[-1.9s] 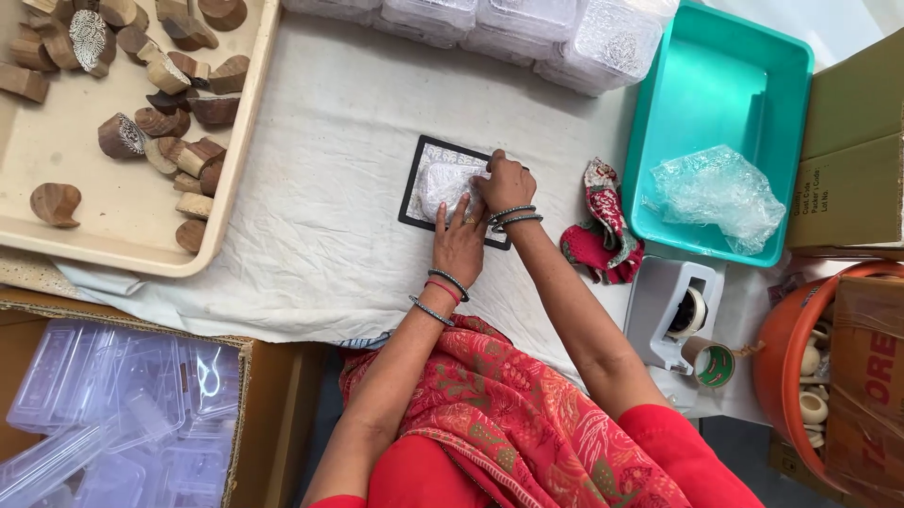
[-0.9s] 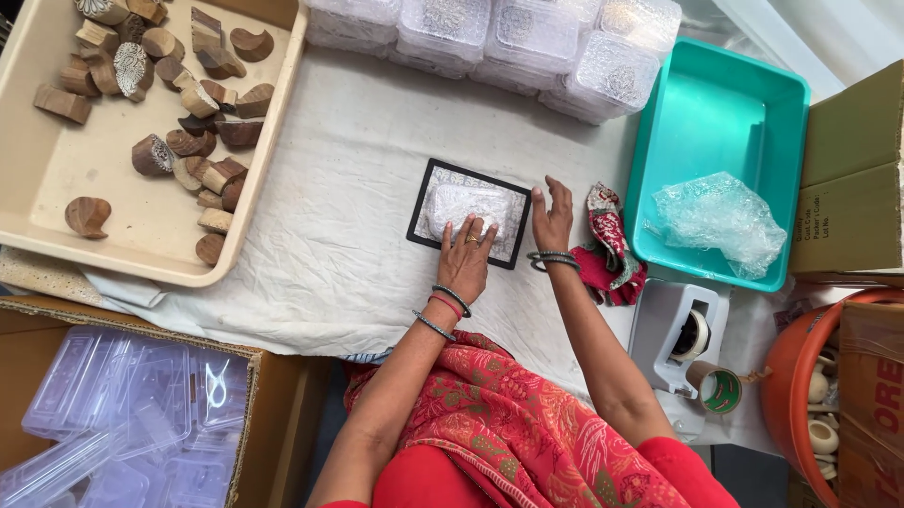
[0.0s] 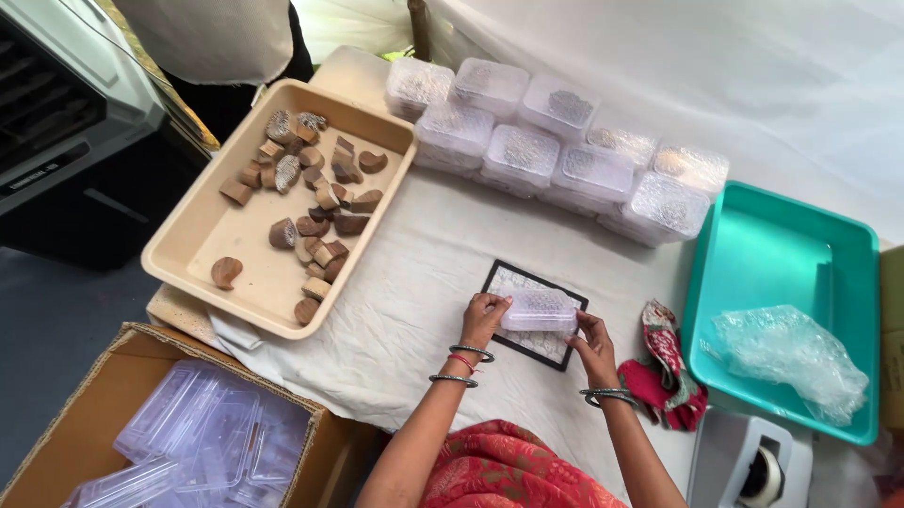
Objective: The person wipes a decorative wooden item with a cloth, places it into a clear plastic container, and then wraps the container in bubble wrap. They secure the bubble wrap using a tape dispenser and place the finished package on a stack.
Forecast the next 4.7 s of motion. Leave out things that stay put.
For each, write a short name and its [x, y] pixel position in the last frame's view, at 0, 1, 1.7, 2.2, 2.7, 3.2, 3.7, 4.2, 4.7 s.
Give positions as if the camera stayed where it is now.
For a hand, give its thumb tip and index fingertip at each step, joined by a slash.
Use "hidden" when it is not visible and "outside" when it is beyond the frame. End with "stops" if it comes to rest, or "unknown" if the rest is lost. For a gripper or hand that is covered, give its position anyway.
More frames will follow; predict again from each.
clear plastic container packed with bubble wrap: [538, 312] [497, 289] [601, 184] [640, 71] [610, 66] [601, 72] stops
left hand: [507, 296]/[504, 304] [467, 291]/[461, 269] [418, 313]/[423, 324] [411, 317]/[416, 333] [411, 322]/[413, 340] [410, 316]/[414, 335] stops
right hand: [569, 337]/[577, 314] [526, 303]/[531, 298] [631, 214]/[629, 216] [665, 95]/[665, 102] [637, 90]/[640, 94] [643, 126]/[645, 126] [583, 198]/[596, 181] [568, 146]/[592, 130] [508, 270]/[518, 250]

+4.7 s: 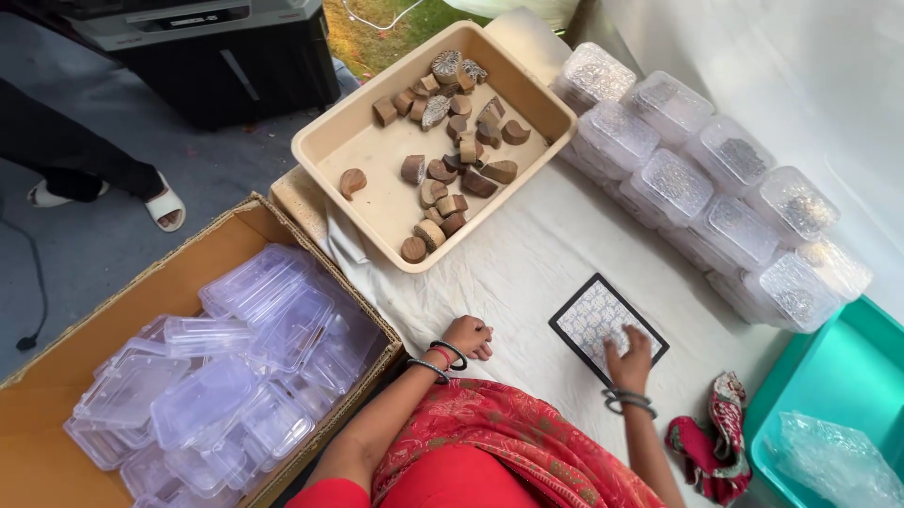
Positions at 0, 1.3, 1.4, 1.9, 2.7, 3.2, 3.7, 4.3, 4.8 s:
carved paisley wooden block: [352, 182] [464, 215] [493, 262] [559, 347] [569, 346] [609, 347] [617, 332] [594, 367] [610, 358]
red patterned cloth: [713, 444] [713, 444] [713, 444] [719, 437] [600, 355] [634, 352] [582, 398] [603, 378] [602, 385]
left hand: [493, 329]/[490, 343] [451, 193]/[473, 200] [488, 239]/[511, 247] [562, 317]/[580, 347] [569, 317]/[581, 336] [613, 323]/[613, 343] [606, 302]/[621, 334] [611, 357]/[598, 383] [610, 352]/[607, 359]
right hand: [606, 338]/[624, 325] [577, 398]/[594, 384] [572, 407]/[589, 390] [676, 440]/[735, 431] [593, 384]/[606, 361] [649, 363]/[670, 345] [604, 401]/[612, 390] [601, 384]/[629, 360] [606, 381]/[633, 369]

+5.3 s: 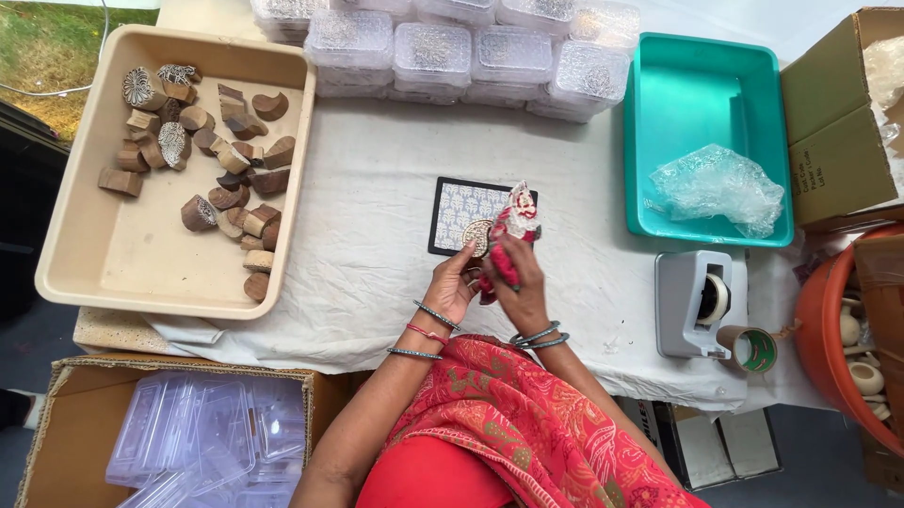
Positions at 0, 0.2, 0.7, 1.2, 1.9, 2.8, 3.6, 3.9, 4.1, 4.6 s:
carved paisley wooden block: [476, 238] [471, 241] [489, 238] [493, 256] [484, 254] [485, 254] [494, 245] [481, 242] [489, 252] [549, 219]
red patterned cloth: [510, 237] [495, 257] [504, 263] [534, 248] [525, 250] [527, 255] [527, 261] [519, 280] [563, 263] [536, 254]
left hand: [469, 244]/[478, 255] [464, 244]/[474, 252] [492, 253]/[480, 259] [489, 258]/[495, 240] [488, 264]/[460, 207] [490, 263]/[487, 242] [481, 255]/[480, 249] [470, 252]/[468, 246] [475, 256]/[468, 240] [456, 278]/[435, 253]
right hand: [491, 261]/[503, 239] [492, 273]/[497, 249] [502, 252]/[501, 243] [549, 230]/[541, 235] [524, 247]/[518, 240] [508, 266]/[524, 244] [509, 266]/[520, 247] [521, 302]/[526, 278] [550, 291]/[573, 243] [533, 229]/[559, 213]

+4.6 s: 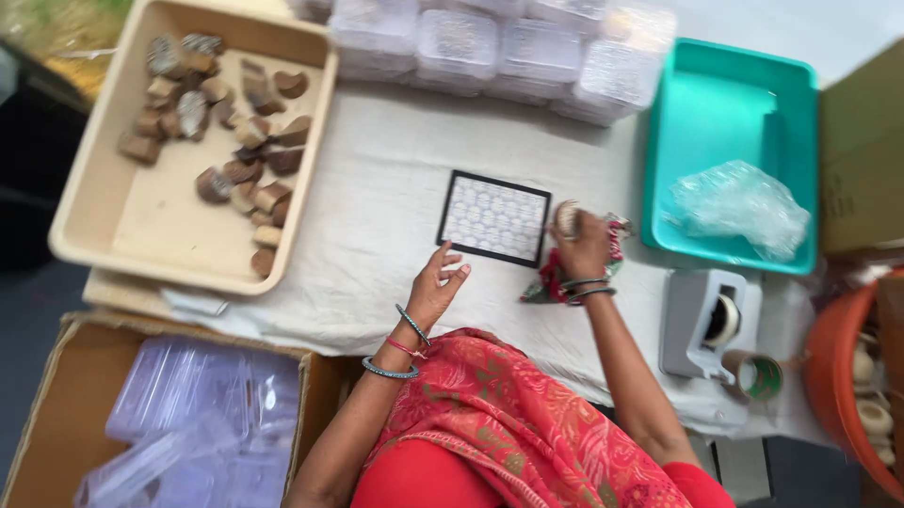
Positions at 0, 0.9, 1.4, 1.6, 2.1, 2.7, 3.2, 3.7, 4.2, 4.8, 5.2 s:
carved paisley wooden block: [568, 219] [600, 180] stops
red patterned cloth: [572, 268] [572, 268] [572, 268] [572, 268] [571, 261] [552, 199] [558, 182] [563, 192] [501, 228] [552, 227] [616, 203]
empty clear hinged plastic container: hidden outside outside outside [114, 425] [525, 221] [526, 233] [525, 209] [498, 191] [509, 214] [517, 201]
left hand: [468, 268]/[449, 241] outside outside outside [136, 449]/[119, 461] [524, 243]/[518, 204] [511, 249]/[509, 209] [520, 211]/[500, 173] [510, 238]/[510, 212] [463, 182]/[511, 175] [499, 200]/[498, 169]
right hand: [550, 227]/[578, 213] [575, 269]/[607, 243] unknown

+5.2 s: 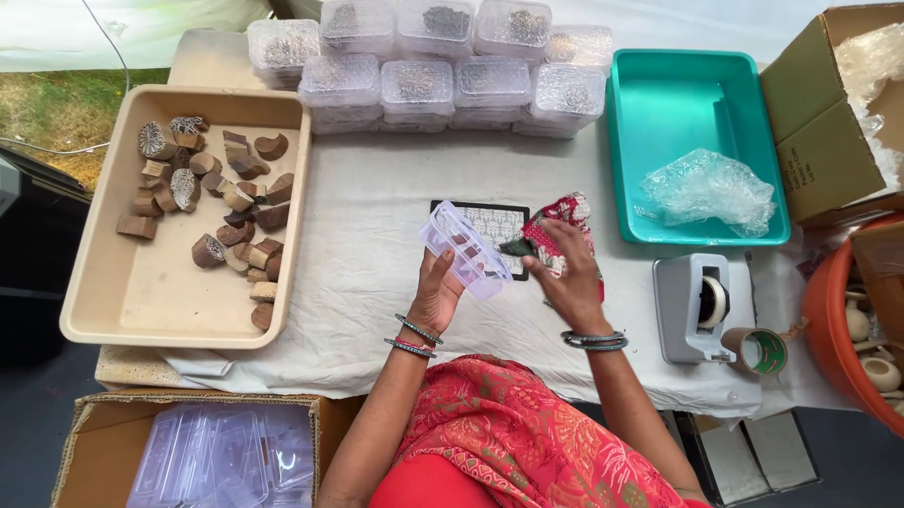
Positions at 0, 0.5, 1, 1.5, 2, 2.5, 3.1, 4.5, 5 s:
red patterned cloth: [559, 237] [570, 235] [560, 237] [540, 258] [495, 257] [494, 261] [495, 253] [464, 310] [455, 317]
empty clear hinged plastic container: [465, 251] [501, 265] [471, 279] [477, 274] [473, 285] [469, 275] [468, 281] [461, 230] [461, 229]
left hand: [448, 253]/[448, 222] [402, 250]/[444, 231] [432, 255]/[453, 271] [460, 263]/[461, 261] [475, 281]/[474, 265] [461, 262]/[467, 253] [463, 259]/[469, 264] [432, 245]/[445, 236] [423, 230]/[440, 224]
right hand: [524, 262]/[545, 226] [528, 246]/[527, 246] [531, 238]/[540, 222] [553, 261]/[549, 236] [502, 251]/[498, 220] [498, 267]/[489, 241] [503, 248]/[490, 213] [468, 293]/[465, 271] [456, 307]/[447, 285]

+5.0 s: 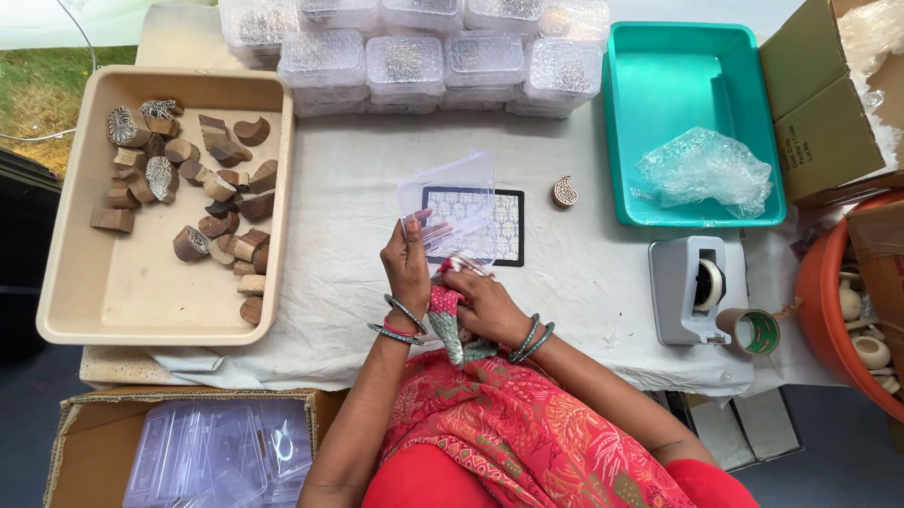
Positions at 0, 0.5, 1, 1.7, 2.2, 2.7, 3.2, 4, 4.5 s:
red patterned cloth: [449, 310] [475, 279] [497, 328] [489, 261] [558, 258] [501, 292] [535, 279] [518, 289] [543, 238]
empty clear hinged plastic container: [452, 219] [462, 210] [426, 207] [473, 220] [480, 238] [525, 286] [450, 219] [450, 232] [495, 250]
left hand: [412, 222]/[430, 214] [438, 221]/[442, 238] [375, 216]/[401, 219] [428, 219]/[443, 218] [429, 214]/[449, 225] [500, 240]/[507, 221] [404, 211]/[424, 208] [453, 258]/[452, 243] [492, 274]/[494, 257]
right hand: [449, 299]/[439, 277] [479, 287]/[473, 243] [492, 304]/[487, 303] [502, 266]/[486, 239] [555, 260]/[551, 235] [499, 262]/[484, 248] [529, 270]/[531, 248] [512, 291]/[512, 277] [542, 219]/[542, 195]

